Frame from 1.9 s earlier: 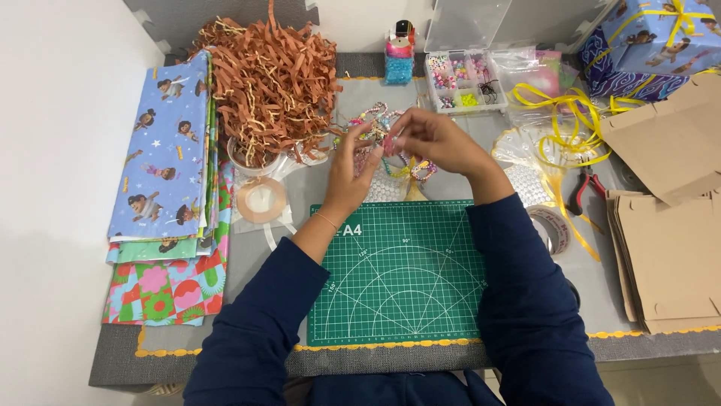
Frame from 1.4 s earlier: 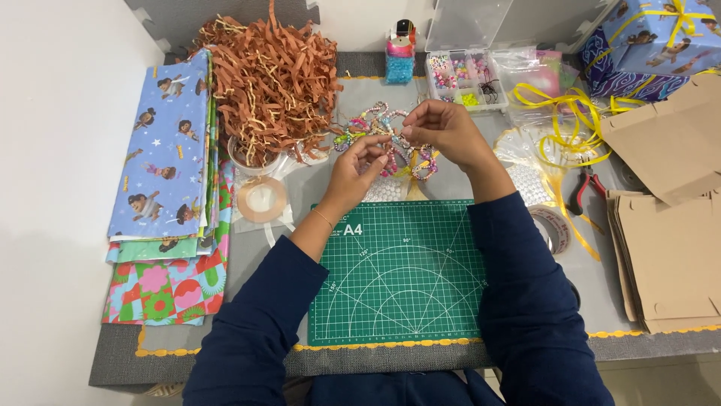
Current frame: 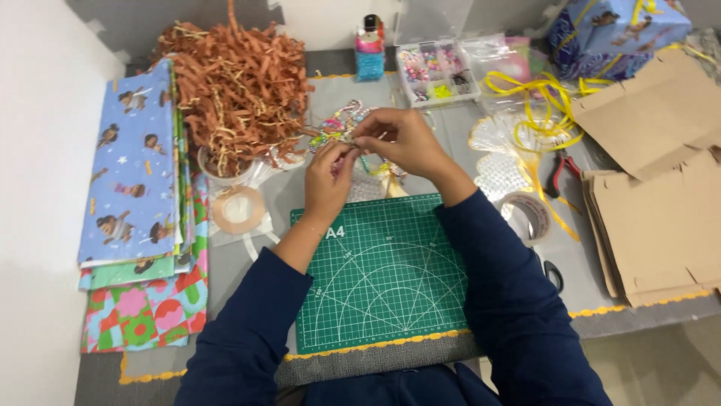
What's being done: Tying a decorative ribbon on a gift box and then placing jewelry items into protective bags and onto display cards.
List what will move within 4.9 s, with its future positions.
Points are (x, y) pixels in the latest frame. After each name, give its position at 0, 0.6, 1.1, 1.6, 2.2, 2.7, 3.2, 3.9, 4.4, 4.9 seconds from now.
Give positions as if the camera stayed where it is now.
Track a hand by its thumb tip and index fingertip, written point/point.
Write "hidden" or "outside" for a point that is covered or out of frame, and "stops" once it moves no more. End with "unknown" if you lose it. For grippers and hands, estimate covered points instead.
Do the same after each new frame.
pink beaded charm with metal clasp: (339, 164) (354, 179) (360, 155) (360, 155) (359, 177) (353, 206) (372, 199) (402, 212) (385, 221) (383, 214)
pink display card: (513, 59) (513, 59) (512, 52) (522, 37) (458, 107) (392, 232) (391, 226) (356, 213) (362, 232) (364, 232)
left hand: (356, 150)/(359, 151) (359, 152)/(368, 152) (362, 153)/(366, 160) (359, 150)/(364, 156) (364, 160)/(367, 157) (363, 181)/(365, 183) (369, 205)/(371, 202) (350, 197)/(327, 167) (366, 206)/(361, 189) (366, 206)/(353, 186)
right hand: (356, 143)/(354, 133) (526, 36)/(519, 35) (522, 39)/(515, 35) (541, 15)/(550, 12) (493, 62)/(505, 51) (395, 187)/(402, 172) (392, 190)/(396, 187) (396, 201)/(394, 193) (379, 211)/(374, 202) (375, 212)/(372, 202)

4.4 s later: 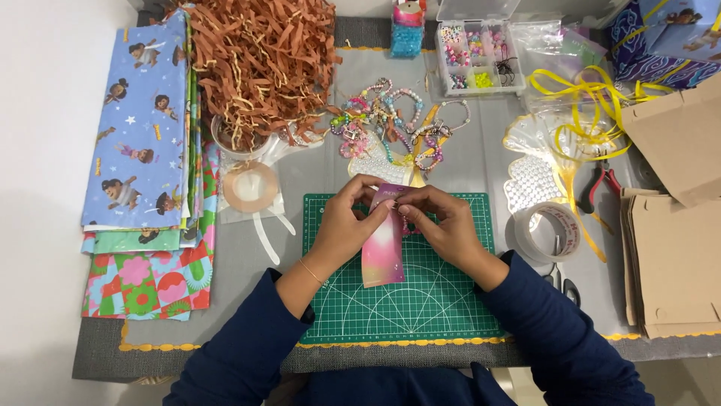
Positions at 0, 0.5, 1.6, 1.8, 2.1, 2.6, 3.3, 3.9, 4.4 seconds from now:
pink beaded charm with metal clasp: (407, 221) (407, 214) (430, 213) (422, 210) (419, 209) (414, 209) (407, 208) (412, 226) (411, 214)
pink display card: (384, 235) (387, 236) (408, 202) (418, 196) (420, 194) (424, 192) (424, 189) (421, 199) (424, 192)
left hand: (390, 204)/(386, 184) (389, 205)/(378, 180) (406, 221)/(393, 194) (406, 222)/(398, 196) (405, 223)/(399, 196) (402, 219)/(398, 192) (395, 211)/(385, 181) (395, 208)/(389, 193) (401, 214)/(393, 188)
right hand: (402, 210)/(398, 200) (398, 211)/(396, 200) (414, 204)/(419, 198) (412, 205)/(417, 198) (410, 207)/(417, 201) (410, 205)/(416, 202) (402, 208)/(406, 203) (406, 203)/(403, 198) (407, 208)/(408, 201)

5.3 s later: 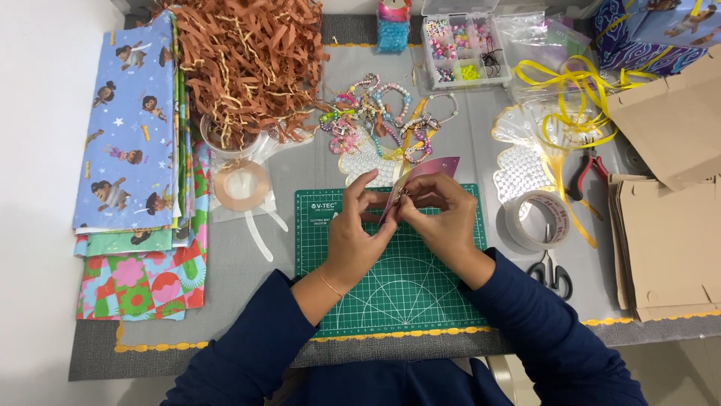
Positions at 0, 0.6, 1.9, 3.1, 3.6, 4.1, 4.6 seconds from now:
pink beaded charm with metal clasp: (404, 201) (404, 194) (396, 199) (376, 216) (372, 229) stops
pink display card: (416, 182) (413, 175) (418, 177) (373, 205) (377, 212) (370, 214) (370, 214)
left hand: (393, 213)/(375, 172) (395, 212)/(374, 167) (388, 204)/(371, 162) (364, 176)/(365, 187) (376, 187)/(361, 157) (411, 244)/(408, 229) (401, 273)/(399, 261)
right hand: (401, 197)/(406, 188) (402, 195)/(408, 187) (397, 198)/(405, 192) (380, 214)/(384, 201) (401, 199)/(395, 204) (412, 211)/(407, 220) (396, 239)/(395, 242)

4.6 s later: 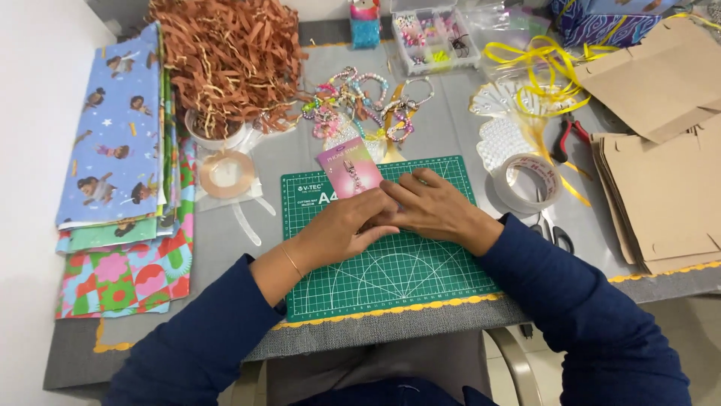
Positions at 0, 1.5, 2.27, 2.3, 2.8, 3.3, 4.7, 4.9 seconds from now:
left hand: (395, 233)/(391, 219) (394, 233)/(399, 222) (395, 228)/(388, 217) (395, 226)/(387, 211) (365, 188)/(346, 149) (357, 181)/(342, 152) stops
right hand: (387, 205)/(387, 209) (379, 208)/(379, 207) (382, 201)/(384, 207) (381, 200)/(383, 204) (519, 92)/(523, 63) (493, 70)/(495, 67) (479, 47)/(493, 39) (494, 39)/(496, 35)

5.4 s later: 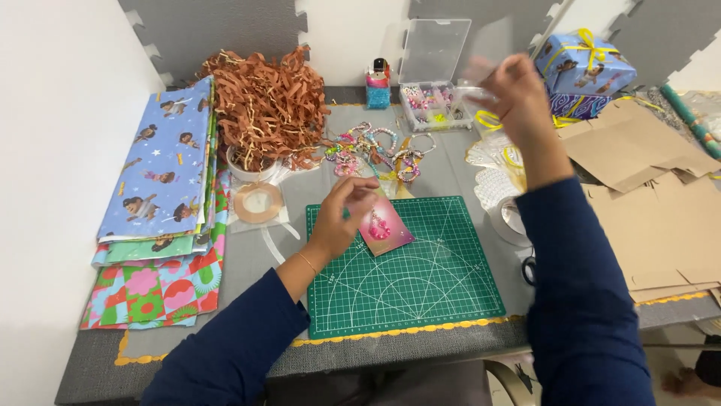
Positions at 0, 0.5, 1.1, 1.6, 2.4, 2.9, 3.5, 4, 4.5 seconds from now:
pink beaded charm with metal clasp: (379, 226) (379, 226) (379, 226) (380, 227) (414, 187) (409, 191) (408, 194) (416, 182) (416, 177)
pink display card: (381, 221) (381, 221) (381, 221) (380, 219) (421, 184) (417, 187) (416, 190) (424, 175) (425, 172)
clear plastic bag: (471, 90) (373, 232) (367, 242) (348, 230) (342, 244) (347, 243) (348, 242) (346, 207) (360, 182)
left hand: (368, 194)/(378, 186) (376, 205)/(380, 193) (380, 222)/(380, 214) (361, 218)/(362, 207) (362, 227)/(361, 213) (365, 220)/(365, 216) (362, 223)/(362, 219) (350, 188)/(347, 183) (354, 181)/(359, 186)
right hand: (488, 90)/(503, 79) (389, 252)/(394, 222) (409, 202)/(401, 204) (371, 200)/(359, 183) (459, 175)/(455, 171) (455, 178)/(451, 174) (454, 179)/(449, 176) (463, 171)/(459, 168) (465, 168)/(462, 167)

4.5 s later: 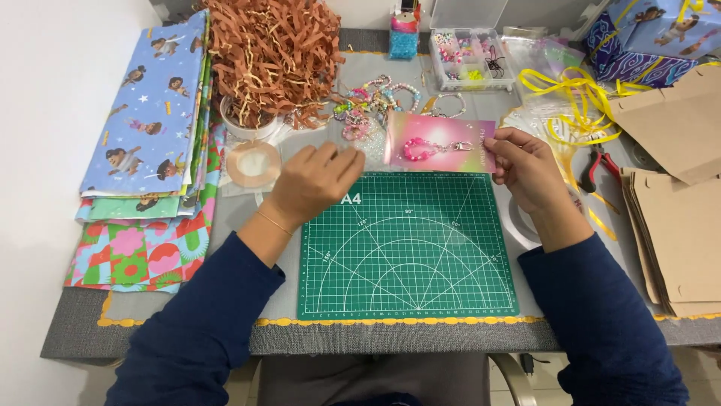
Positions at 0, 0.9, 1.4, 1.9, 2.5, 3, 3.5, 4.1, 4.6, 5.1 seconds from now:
pink beaded charm with metal clasp: (429, 149) (419, 165) (418, 182) (420, 212) (406, 209) (402, 223) (378, 252) (386, 253) (394, 243) (396, 234)
pink display card: (440, 143) (432, 159) (426, 173) (422, 202) (408, 199) (398, 211) (371, 241) (382, 240) (388, 230) (387, 223)
clear plastic bag: (358, 152) (368, 178) (355, 222) (360, 258) (368, 251) (373, 241) (370, 242) (382, 236) (387, 226) (386, 221)
left hand: (352, 151)/(357, 157) (369, 163)/(381, 155) (394, 211)/(406, 178) (382, 199)/(381, 195) (385, 186)/(383, 184) (383, 183)/(381, 182) (379, 176)/(376, 176) (383, 177)/(377, 167) (371, 167)/(368, 148) (365, 163)/(362, 143)
right hand: (490, 143)/(486, 140) (479, 150)/(475, 151) (469, 155)/(464, 156) (456, 166)/(446, 168) (448, 166)/(441, 154) (438, 174)/(430, 164) (410, 210)/(405, 192) (422, 193)/(418, 179) (434, 175)/(441, 157) (414, 188)/(413, 168)

